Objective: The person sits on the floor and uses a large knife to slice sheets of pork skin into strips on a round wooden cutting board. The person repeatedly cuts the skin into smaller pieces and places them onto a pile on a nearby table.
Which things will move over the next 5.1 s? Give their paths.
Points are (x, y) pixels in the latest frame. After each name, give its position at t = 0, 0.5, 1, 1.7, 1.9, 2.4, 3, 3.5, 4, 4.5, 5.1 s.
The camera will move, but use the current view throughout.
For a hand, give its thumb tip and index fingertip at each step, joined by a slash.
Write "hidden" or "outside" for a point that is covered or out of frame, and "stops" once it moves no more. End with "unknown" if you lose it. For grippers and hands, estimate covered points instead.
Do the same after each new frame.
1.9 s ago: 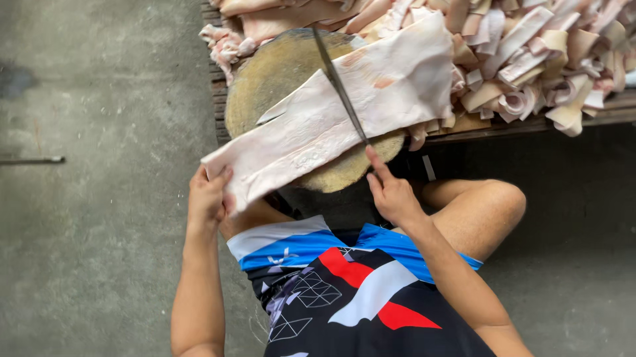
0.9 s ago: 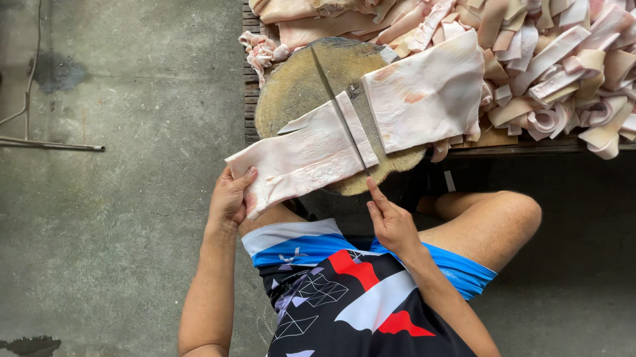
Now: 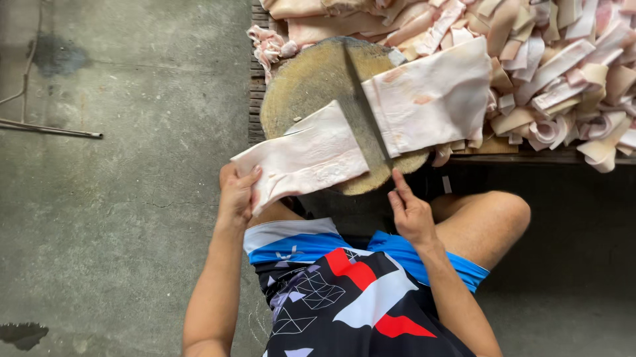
large knife: (376, 133) (357, 140) (362, 149) (340, 147) (370, 119) (352, 156) (391, 136) (395, 138) (374, 137) (343, 116) (410, 126)
long pork skin sheet: (303, 159) (314, 154) (317, 156) (305, 161) (308, 159) (303, 164) (299, 168) (333, 159) stops
small triangular skin scrap: hidden hidden hidden hidden hidden (308, 120) (312, 117) (315, 114) (314, 87) stops
left hand: (261, 167)/(256, 159) (272, 162)/(269, 152) (277, 162)/(273, 152) (275, 164)/(273, 154) (277, 165)/(274, 152) (277, 167)/(275, 155) (282, 163)/(283, 150) (307, 118)/(307, 108) (305, 85)/(305, 85) (276, 121)/(274, 116) (313, 112)/(302, 89)
right hand: (389, 187)/(393, 161) (369, 198)/(373, 169) (379, 211)/(384, 188) (357, 209)/(358, 180) (390, 223)/(401, 187) (377, 211)/(379, 185) (399, 192)/(409, 163) (398, 199)/(409, 168) (387, 215)/(394, 184) (379, 219)/(381, 190) (412, 224)/(428, 190)

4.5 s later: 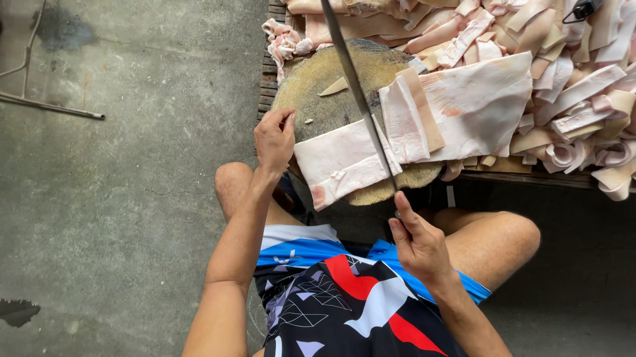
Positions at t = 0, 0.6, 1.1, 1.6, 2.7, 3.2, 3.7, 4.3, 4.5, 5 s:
large knife: (366, 114) (430, 130) (440, 153) (454, 124) (445, 121) (377, 147) (463, 130) (384, 132) (439, 118) (382, 131)
long pork skin sheet: (344, 162) (344, 162) (344, 162) (344, 162) (346, 147) (334, 154) stops
left hand: (293, 113)/(292, 108) (331, 107)/(323, 83) (328, 92)/(330, 88) (343, 109)/(333, 89) (313, 139)/(312, 128) (312, 136)/(311, 126) (308, 136)/(307, 131) (311, 136)/(311, 129) (309, 137)/(309, 131) (314, 137)/(315, 130)
right hand: (392, 221)/(398, 192) (423, 227)/(442, 196) (430, 231)/(450, 201) (431, 227)/(456, 196) (422, 240)/(451, 215) (395, 205)/(402, 179) (414, 257)/(449, 240) (396, 206)/(403, 179) (420, 235)/(447, 211) (391, 205)/(400, 176)

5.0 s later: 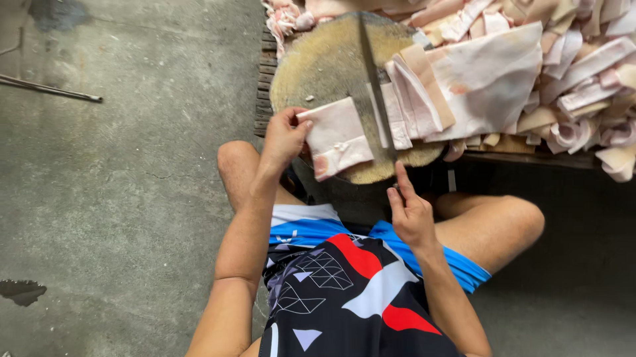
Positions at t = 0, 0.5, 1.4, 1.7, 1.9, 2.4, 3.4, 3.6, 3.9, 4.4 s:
large knife: (383, 114) (350, 133) (339, 119) (406, 94) (489, 98) (543, 103) (520, 104) (534, 109) (507, 119) (531, 103)
long pork skin sheet: (336, 137) (335, 136) (332, 119) hidden hidden hidden hidden hidden hidden hidden
bunch of pork skin strips: (412, 97) (412, 97) (412, 97) (422, 90) (439, 89) (411, 107) (411, 108) (419, 112) (409, 104) (427, 19)
left hand: (312, 121)/(313, 114) (314, 123)/(311, 123) (309, 128)/(304, 119) (369, 106)/(360, 95) (408, 86)/(415, 66) (404, 108)/(417, 95) (361, 121)/(431, 107) (375, 120)/(439, 102) (391, 101)/(403, 90) (440, 50)/outside
right hand: (391, 190)/(400, 160) (363, 198)/(365, 174) (353, 193)/(354, 166) (401, 175)/(421, 140) (467, 185)/(466, 158) (499, 184)/(493, 182) (474, 176)/(468, 174) (484, 182)/(477, 179) (474, 184)/(467, 181) (493, 179)/(486, 176)

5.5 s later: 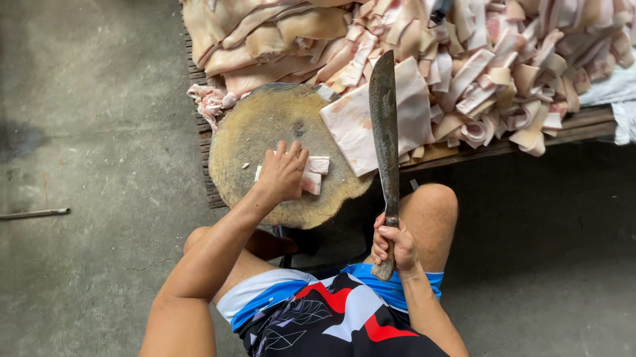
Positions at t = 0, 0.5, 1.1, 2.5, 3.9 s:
large knife: (388, 159) (450, 151) (482, 152) (369, 180) (302, 167)
wide pork skin piece: (372, 119) (372, 119) (372, 119) (286, 161) (282, 173)
small bunch of short pork skin strips: (306, 174) (314, 126) hidden hidden hidden
left hand: (291, 184)/(298, 153) (307, 151)/(301, 138) (415, 103)/(420, 78) (245, 172)/(253, 142) (241, 179)/(242, 170)
right hand: (384, 228)/(379, 225) (419, 227)/(414, 221) (439, 212)/(435, 208) (381, 230)/(377, 227) (328, 223)/(326, 202)

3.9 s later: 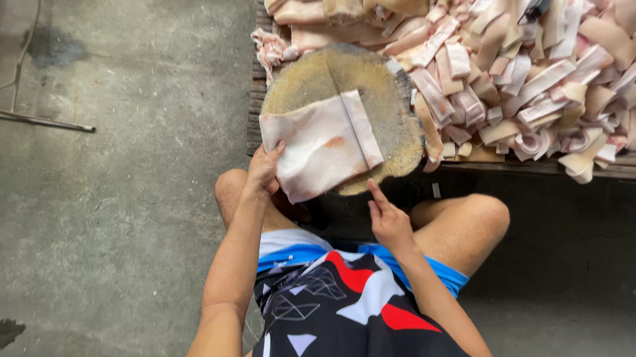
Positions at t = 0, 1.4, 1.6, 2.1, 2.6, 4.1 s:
large knife: (356, 139) (370, 156) (377, 141) (359, 132) (357, 150) (493, 120)
left hand: (282, 141)/(284, 133) (282, 140)/(282, 131) (291, 138)/(291, 130) (294, 134)/(294, 124) (297, 138)/(296, 128) (291, 134)/(291, 126)
right hand: (371, 200)/(373, 180) (386, 206)/(390, 184) (388, 203)/(394, 177) (373, 200)/(377, 170) (370, 206)/(372, 184) (429, 238)/(436, 217)

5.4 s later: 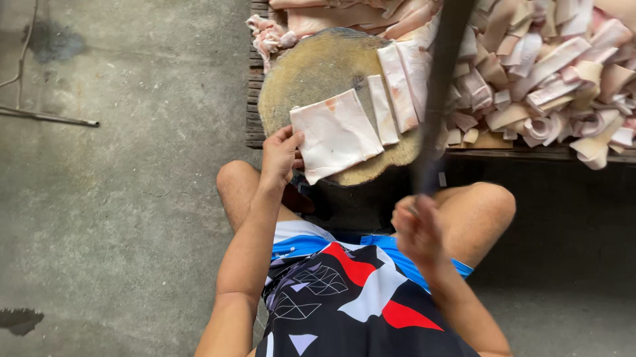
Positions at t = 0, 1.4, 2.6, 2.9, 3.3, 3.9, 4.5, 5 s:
large knife: (436, 109) (360, 137) (356, 133) (448, 110) (368, 133) (349, 149) (368, 144) (520, 117)
left hand: (301, 132)/(302, 126) (320, 162)/(322, 163) (325, 147)/(323, 145) (324, 148)/(323, 146) (324, 146)/(322, 144) (309, 144)/(312, 145) (363, 149)/(354, 134) (384, 121)/(444, 89)
right hand: (399, 209)/(419, 193) (370, 205)/(375, 179) (368, 197)/(372, 168) (427, 231)/(420, 213) (383, 196)/(387, 170) (360, 208)/(362, 182) (371, 198)/(392, 161) (473, 212)/(462, 191)

